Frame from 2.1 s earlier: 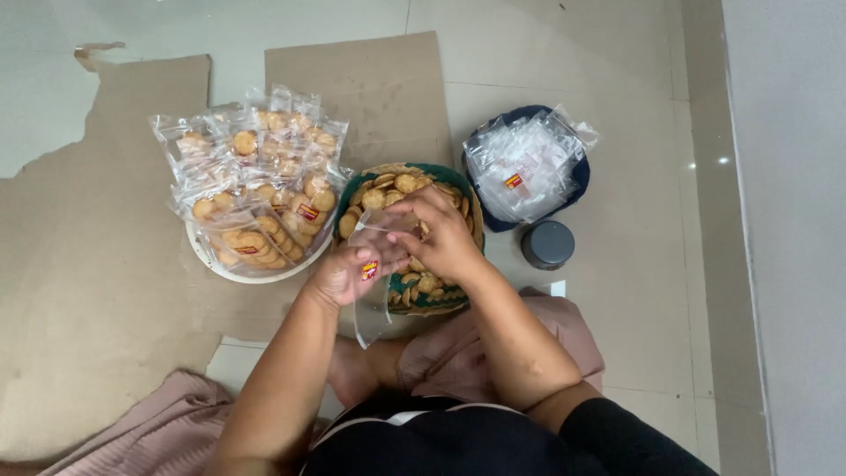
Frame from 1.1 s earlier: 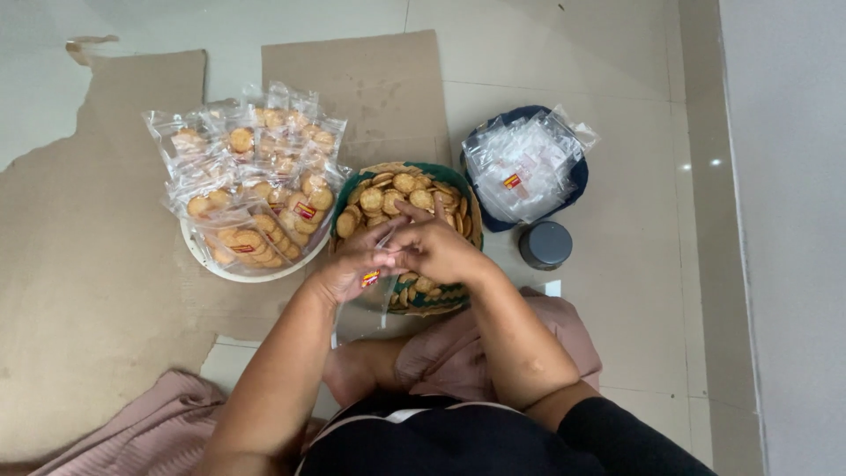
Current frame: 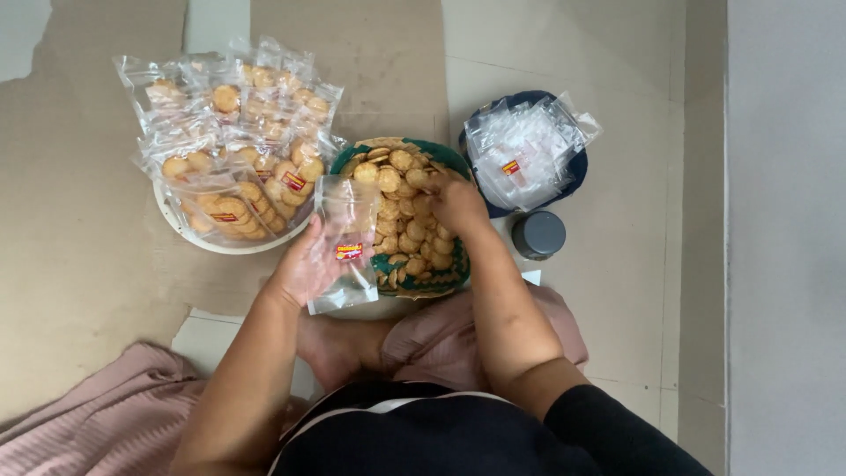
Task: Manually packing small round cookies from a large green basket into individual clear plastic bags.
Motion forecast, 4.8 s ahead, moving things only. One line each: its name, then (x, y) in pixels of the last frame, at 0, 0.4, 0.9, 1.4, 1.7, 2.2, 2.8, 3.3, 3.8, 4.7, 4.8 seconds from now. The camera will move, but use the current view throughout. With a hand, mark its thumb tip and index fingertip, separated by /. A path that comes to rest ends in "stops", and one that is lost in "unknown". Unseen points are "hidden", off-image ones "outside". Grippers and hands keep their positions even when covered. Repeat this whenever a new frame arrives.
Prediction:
clear plastic bag with red label: (345, 245) (342, 247) (338, 246) (356, 253) (368, 258) (373, 260) (375, 254) (378, 225) (351, 209) stops
small round cookie: hidden hidden hidden (421, 174) (413, 182) (409, 187) (383, 248) (364, 237) (330, 226) stops
left hand: (312, 210)/(354, 212) (305, 213)/(348, 215) (287, 205)/(334, 215) (318, 212)/(366, 224) (338, 214)/(386, 229) (346, 220)/(395, 236) (310, 211)/(384, 226) (377, 253)/(365, 232) (345, 238)/(332, 225) (340, 234)/(331, 217) (343, 235)/(332, 216)
right hand: (425, 199)/(428, 184) (444, 207)/(442, 193) (442, 216)/(441, 213) (431, 174)/(441, 166) (419, 182)/(424, 163) (413, 198)/(425, 172) (405, 230)/(412, 215) (418, 203)/(424, 202) (425, 204)/(436, 198) (436, 167)/(450, 157) (435, 167)/(448, 159)

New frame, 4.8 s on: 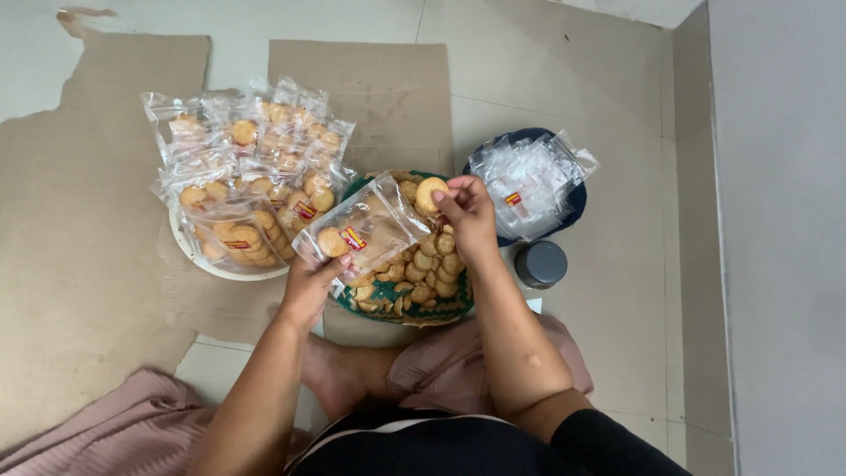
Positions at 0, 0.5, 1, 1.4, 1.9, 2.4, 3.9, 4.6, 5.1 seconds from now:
clear plastic bag with red label: (362, 233) (365, 232) (361, 229) (359, 228) (361, 233) (364, 230) (369, 224) (371, 226) (371, 255)
small round cookie: (333, 242) (334, 241) (330, 237) (329, 236) (329, 237) (334, 232) (347, 216) (349, 216) (347, 260)
small round cookie: (432, 194) (427, 199) (432, 190) (423, 198) (419, 209) (405, 221) (383, 236) (370, 237) (373, 270)
left hand: (347, 256)/(337, 239) (347, 258)/(339, 240) (345, 255)/(335, 236) (343, 254)/(329, 232) (341, 253)/(326, 227) (346, 250)/(334, 229) (353, 232)/(331, 214) (352, 236)/(341, 223) (363, 250)/(374, 240)
right hand: (437, 193)/(449, 186) (430, 199)/(441, 187) (433, 199)/(448, 182) (423, 207)/(438, 187) (421, 214)/(429, 195) (401, 238)/(398, 198) (397, 248)/(394, 222) (398, 244)/(389, 218) (406, 267)/(400, 256)

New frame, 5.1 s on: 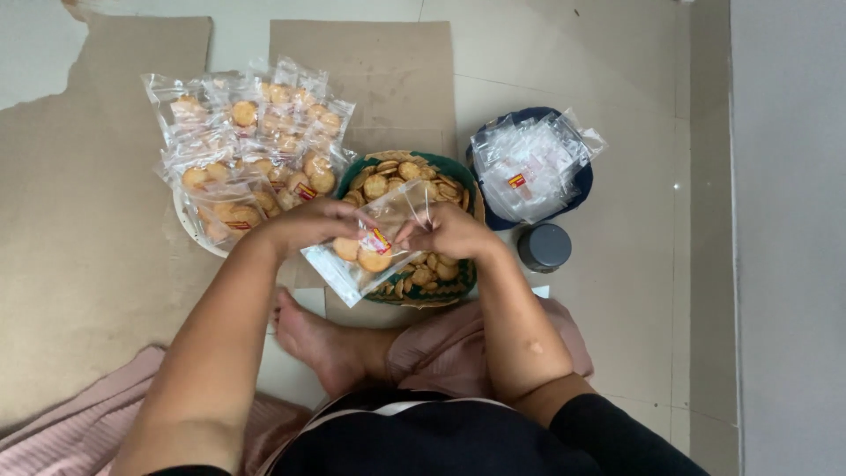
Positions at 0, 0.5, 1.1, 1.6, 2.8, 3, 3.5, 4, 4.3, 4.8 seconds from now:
clear plastic bag with red label: (371, 241) (383, 236) (388, 236) (384, 235) (365, 200) (364, 201) (337, 201) (351, 210) stops
small round cookie: (348, 246) (350, 249) (355, 255) (349, 255) (322, 214) (320, 215) (293, 218) (304, 219) stops
small round cookie: (374, 257) (372, 263) (372, 268) (364, 269) (336, 237) (335, 239) (308, 240) (317, 242) stops
left hand: (363, 236)/(375, 226) (377, 257)/(374, 246) (376, 257)/(379, 247) (371, 252)/(371, 245) (326, 220)/(323, 209) (328, 225)/(323, 211) (302, 225)/(293, 215) (312, 230)/(306, 217) stops
right hand: (407, 253)/(401, 242) (407, 228)/(411, 221) (417, 230)/(428, 223) (416, 227)/(427, 221) (417, 224)/(432, 219) (420, 216)/(434, 214) (435, 197)/(429, 191) (441, 166)/(448, 158) (433, 174)/(440, 163) (428, 179)/(435, 168)

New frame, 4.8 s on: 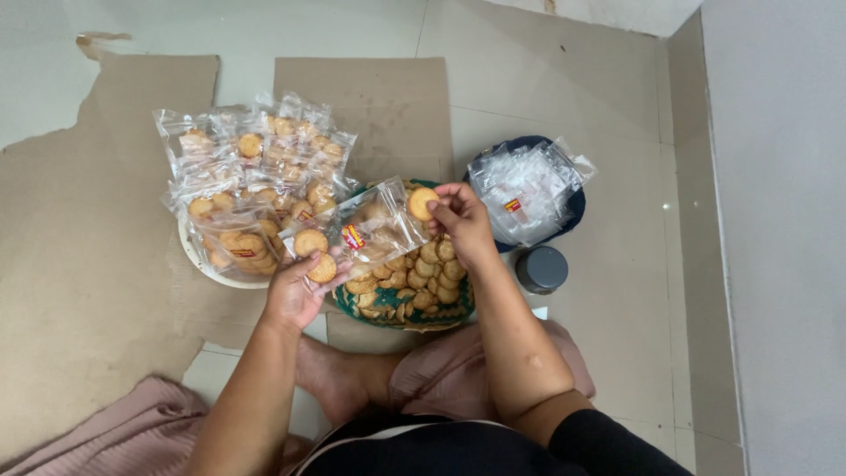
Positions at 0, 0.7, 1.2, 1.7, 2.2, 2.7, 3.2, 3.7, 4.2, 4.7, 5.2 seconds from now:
clear plastic bag with red label: (357, 235) (371, 244) (373, 240) (373, 236) (373, 238) (371, 239) (373, 240) (372, 240) (377, 245) (373, 240) (330, 218)
small round cookie: (311, 243) (330, 243) (333, 240) (335, 237) (334, 236) (330, 234) (330, 236) (329, 238) (331, 240) (326, 238) (280, 239)
small round cookie: (321, 267) (338, 268) (342, 267) (342, 264) (341, 263) (338, 262) (341, 264) (340, 267) (344, 268) (340, 266) (303, 260)
small round cookie: (423, 204) (394, 250) (392, 247) (381, 232) (371, 236) (362, 235) (361, 233) (354, 234) (358, 237) (352, 234) (304, 225)
left hand: (316, 254)/(310, 244) (339, 256)/(332, 243) (357, 257)/(342, 236) (361, 255)/(345, 234) (357, 253)/(341, 234) (324, 230)/(337, 234) (354, 251)/(342, 235) (357, 248)/(344, 233) (354, 244)/(344, 233) (348, 247)/(340, 240) (301, 232)/(292, 228)
right hand: (429, 204)/(435, 193) (402, 260)/(393, 233) (404, 257)/(401, 234) (397, 245)/(399, 228) (386, 249)/(389, 237) (388, 250)/(383, 226) (393, 252)/(383, 232) (394, 256)/(382, 228) (403, 265)/(387, 235) (402, 255)/(389, 230) (422, 224)/(419, 224)

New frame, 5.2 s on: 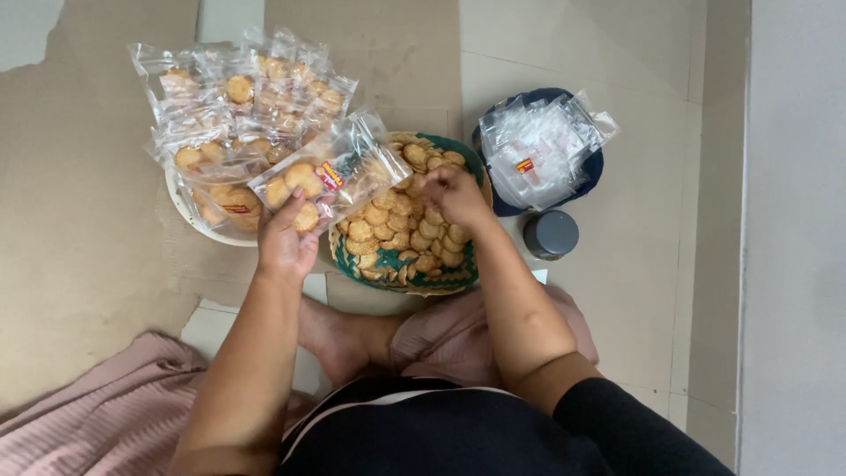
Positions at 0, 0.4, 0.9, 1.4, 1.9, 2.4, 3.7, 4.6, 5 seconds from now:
clear plastic bag with red label: (330, 173) (334, 175) (338, 188) (350, 195) (348, 196) (355, 202) (365, 202) (370, 207) (373, 213)
small round cookie: (278, 193) (283, 192) (288, 204) (297, 205) (296, 206) (303, 208) (319, 202) stops
small round cookie: (303, 217) (309, 216) (312, 228) (317, 231) (315, 232) (321, 235) (334, 231) stops
small round cookie: (303, 180) (308, 182) (313, 194) (322, 196) (320, 198) (329, 201) (346, 198) (351, 197) (352, 202)
small round cookie: hidden hidden hidden (422, 164) (421, 168) (408, 184) (386, 212) (365, 219) (359, 228)
left hand: (300, 186)/(290, 182) (306, 187)/(295, 180) (311, 199)/(300, 194) (319, 203)/(309, 201) (319, 204)/(309, 200) (326, 210)/(314, 202) (340, 212)/(331, 198) (344, 205)/(340, 196) (342, 211)/(342, 203)
right hand: (426, 185)/(423, 185) (420, 231)/(429, 227) (430, 197)/(428, 191) (433, 165)/(440, 157) (432, 167)/(440, 159) (416, 178)/(420, 166) (399, 221)/(395, 193) (404, 230)/(387, 207) (415, 248)/(386, 215)

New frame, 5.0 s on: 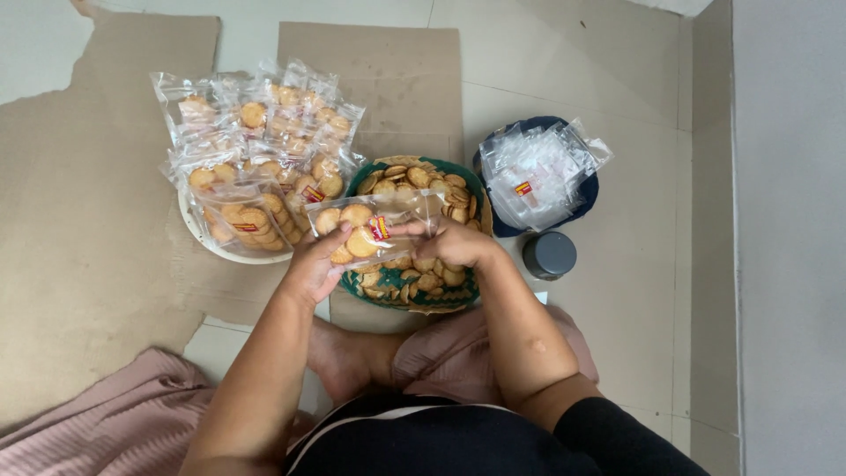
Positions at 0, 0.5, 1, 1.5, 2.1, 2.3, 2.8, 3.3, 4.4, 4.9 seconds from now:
clear plastic bag with red label: (375, 227) (376, 226) (375, 224) (374, 224) (358, 215) (348, 209) (334, 203) (335, 206) (348, 218) (347, 223)
small round cookie: (328, 221) (329, 221) (327, 219) (328, 221) (312, 218) (300, 217) (286, 218) (287, 219) (299, 225) (299, 226)
small round cookie: (340, 251) (342, 250) (340, 248) (341, 250) (329, 247) (321, 243) (310, 244) (309, 245) (316, 253) (315, 254)
small round cookie: (356, 217) (355, 216) (354, 214) (355, 215) (338, 211) (326, 206) (310, 205) (310, 207) (324, 216) (324, 217)
small round cookie: (362, 242) (363, 241) (362, 239) (362, 240) (351, 236) (341, 230) (328, 227) (327, 229) (337, 239) (336, 242)
small round cookie: hidden hidden hidden hidden hidden hidden hidden hidden (409, 187) (389, 205)
left hand: (346, 226)/(346, 218) (352, 228)/(350, 220) (347, 227)/(346, 218) (352, 230)/(348, 218) (340, 225)/(331, 211) (328, 219)/(319, 207) (312, 216)/(303, 207) (312, 219)/(304, 210) (323, 228)/(315, 220) (323, 231)/(315, 222)
right hand: (416, 261)/(388, 230) (413, 256)/(386, 218) (408, 257)/(386, 227) (412, 256)/(386, 223) (406, 231)/(403, 217) (413, 205)/(415, 193) (409, 256)/(418, 254) (417, 249)/(425, 253) (418, 185)/(424, 173) (412, 205)/(411, 189)

